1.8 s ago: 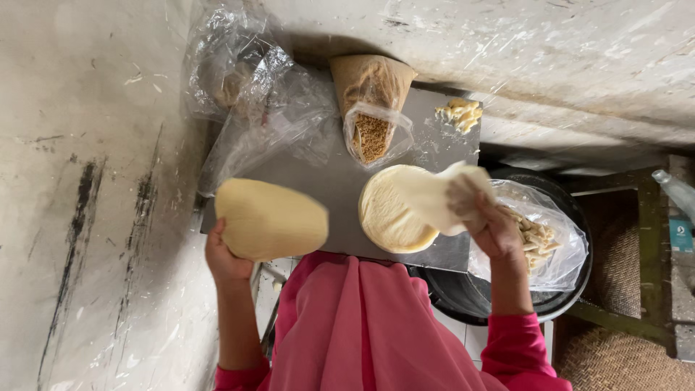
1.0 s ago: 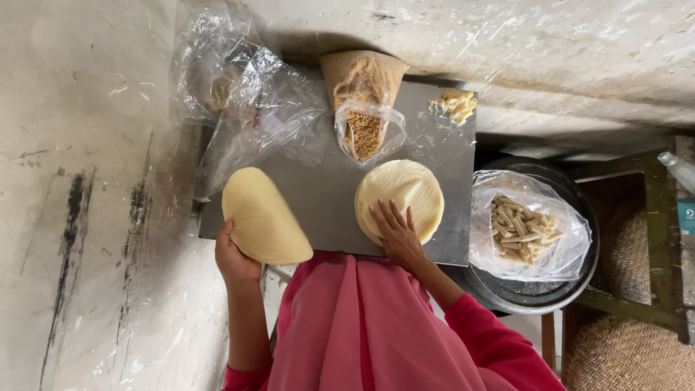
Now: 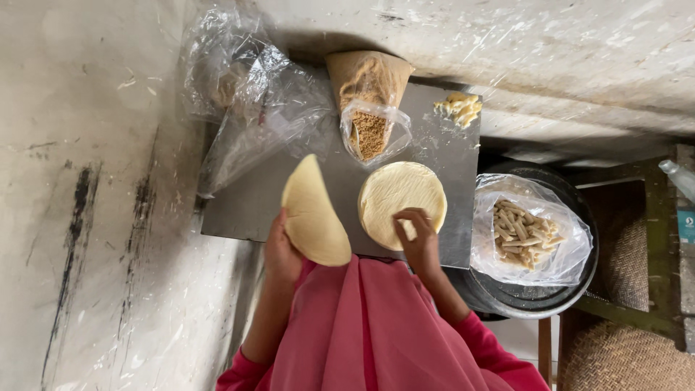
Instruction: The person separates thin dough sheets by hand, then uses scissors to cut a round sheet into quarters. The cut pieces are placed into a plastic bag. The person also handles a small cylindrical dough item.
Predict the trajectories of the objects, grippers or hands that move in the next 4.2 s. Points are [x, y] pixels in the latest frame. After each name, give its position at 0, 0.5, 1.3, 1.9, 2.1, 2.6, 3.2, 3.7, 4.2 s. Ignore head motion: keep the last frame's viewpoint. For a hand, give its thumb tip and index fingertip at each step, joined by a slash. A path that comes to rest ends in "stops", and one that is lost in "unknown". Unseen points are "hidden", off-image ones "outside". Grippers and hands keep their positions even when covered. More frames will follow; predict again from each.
bunch of thin dough sheets: [314, 215] [337, 205] [329, 219] [334, 219] [340, 218] [344, 229] [346, 232] [358, 229] [367, 217]
left hand: [280, 212]/[299, 203] [317, 221]/[339, 211] [319, 226]/[325, 226] [348, 239]/[343, 244] [350, 238]/[348, 242] [349, 242]/[349, 246] [353, 244]/[349, 244] [341, 247]/[339, 246] [376, 251]/[368, 243]
right hand: [395, 223]/[397, 217] [341, 228]/[348, 206] [365, 251]/[350, 230] [362, 245]/[355, 239] [364, 241]/[358, 236] [368, 233]/[361, 236] [363, 238]/[358, 243] [385, 230]/[381, 231] [386, 218]/[377, 218]

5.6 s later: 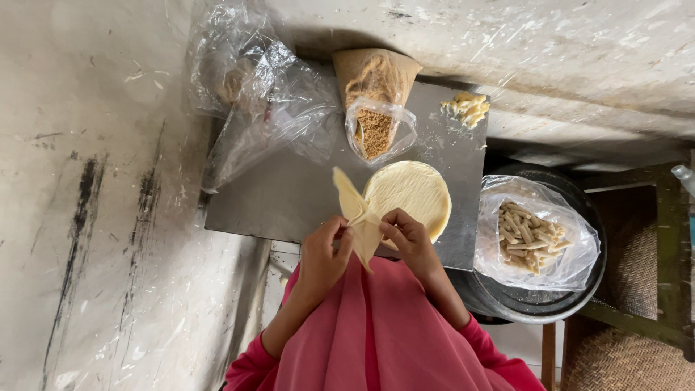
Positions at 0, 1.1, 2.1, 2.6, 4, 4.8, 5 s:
bunch of thin dough sheets: [357, 217] [365, 226] [353, 174] [370, 176] [412, 175] [382, 199] [372, 197]
left hand: [350, 229]/[347, 230] [346, 243]/[349, 241] [360, 209]/[368, 192] [364, 207]/[374, 192] [401, 191]/[411, 178] [381, 191]/[386, 171] [375, 187]/[381, 170]
right hand: [383, 225]/[382, 230] [382, 227]/[375, 219] [379, 215]/[381, 193] [378, 204]/[380, 183] [413, 185]/[427, 161] [393, 196]/[396, 189] [409, 194]/[407, 187]

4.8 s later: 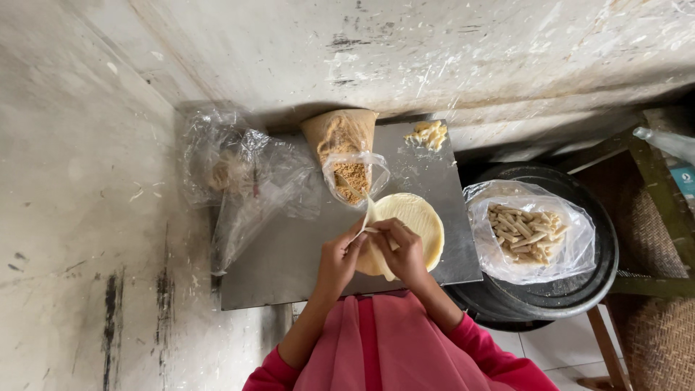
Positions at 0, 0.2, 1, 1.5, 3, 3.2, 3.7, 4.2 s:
bunch of thin dough sheets: [368, 239] [359, 239] [376, 222] [364, 239] [370, 257] [361, 246] [364, 242] [354, 239]
thin round dough sheet: hidden [380, 240] [382, 236] [378, 239] [367, 233] [373, 235] [373, 241] [376, 233]
left hand: [365, 233]/[364, 214] [358, 231]/[360, 214] [369, 248]/[372, 223] [361, 234]/[361, 221] [362, 235]/[363, 234] [349, 237]/[354, 236] [353, 243]/[355, 239] [340, 239]/[350, 232]
right hand: [378, 234]/[378, 226] [392, 227]/[389, 221] [390, 221]/[390, 214] [387, 228]/[385, 223] [381, 230]/[377, 229] [388, 226]/[381, 227] [378, 228]/[379, 228] [387, 229]/[387, 229]

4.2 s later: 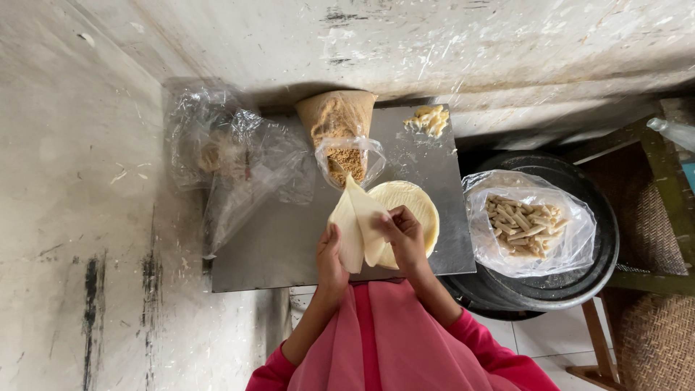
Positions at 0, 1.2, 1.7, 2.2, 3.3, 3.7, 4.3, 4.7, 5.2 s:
bunch of thin dough sheets: [349, 228] [370, 218] [356, 236] [360, 229] [290, 240] [293, 240] [347, 236] [334, 226] [349, 229]
thin round dough sheet: [371, 223] [373, 226] [374, 221] [367, 234] [387, 220] stops
left hand: [335, 228]/[345, 220] [360, 241]/[364, 214] [342, 228]/[349, 228] [359, 237]/[364, 230] [248, 241]/[266, 225] [247, 243]/[266, 224] [310, 232]/[346, 222] [324, 241]/[331, 215] [328, 233]/[345, 223]
right hand: [383, 219]/[383, 218] [377, 220]/[376, 212] [389, 216]/[387, 212] [370, 226]/[369, 222] [398, 249]/[380, 233] [389, 264]/[377, 247] [356, 249]/[354, 242] [342, 260]/[345, 249] [352, 243]/[351, 238]

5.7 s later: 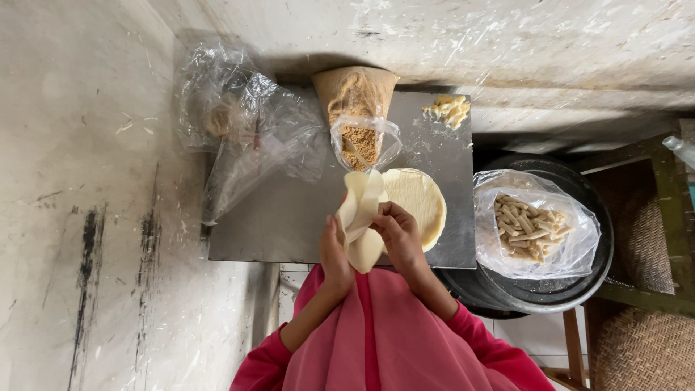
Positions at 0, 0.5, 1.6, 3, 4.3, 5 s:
thin round dough sheet: [370, 212] [364, 216] [365, 228] [371, 230] [364, 222] [360, 222]
left hand: [330, 217]/[348, 210] [330, 209]/[351, 203] [328, 212]/[350, 201] [350, 224]/[354, 202] [344, 225]/[355, 206] [339, 214]/[347, 209]
right hand: [377, 217]/[374, 216] [370, 232]/[372, 228] [384, 206]/[379, 205] [383, 213]/[383, 198] [375, 205]/[374, 201] [378, 212]/[373, 207]

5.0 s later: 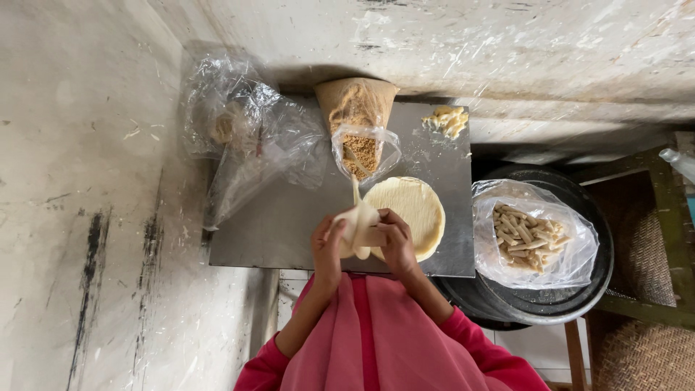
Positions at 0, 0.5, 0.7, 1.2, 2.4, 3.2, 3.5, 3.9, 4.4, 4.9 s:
bunch of thin dough sheets: [358, 222] [368, 244] [369, 237] [371, 237] [357, 221] [350, 217] [348, 223] [338, 222] [356, 233] [307, 230]
thin round dough sheet: [363, 228] [363, 224] [362, 231] [360, 234] [362, 231] [367, 227] [370, 228] [363, 229] [384, 220] [437, 213]
left hand: [342, 219]/[350, 215] [341, 225]/[345, 219] [365, 227]/[362, 208] [334, 223]/[348, 209] [339, 229]/[358, 224] [331, 228]/[350, 226] [319, 230]/[342, 219] [322, 236]/[340, 221] [330, 232]/[353, 222] [274, 231]/[291, 216]
right hand: [380, 218]/[376, 213] [384, 213]/[386, 216] [370, 223]/[376, 225] [387, 217]/[398, 211] [381, 227]/[378, 218] [390, 225]/[379, 221] [390, 209]/[381, 207] [381, 217]/[361, 222] [405, 211]/[396, 210] [464, 199]/[458, 195]

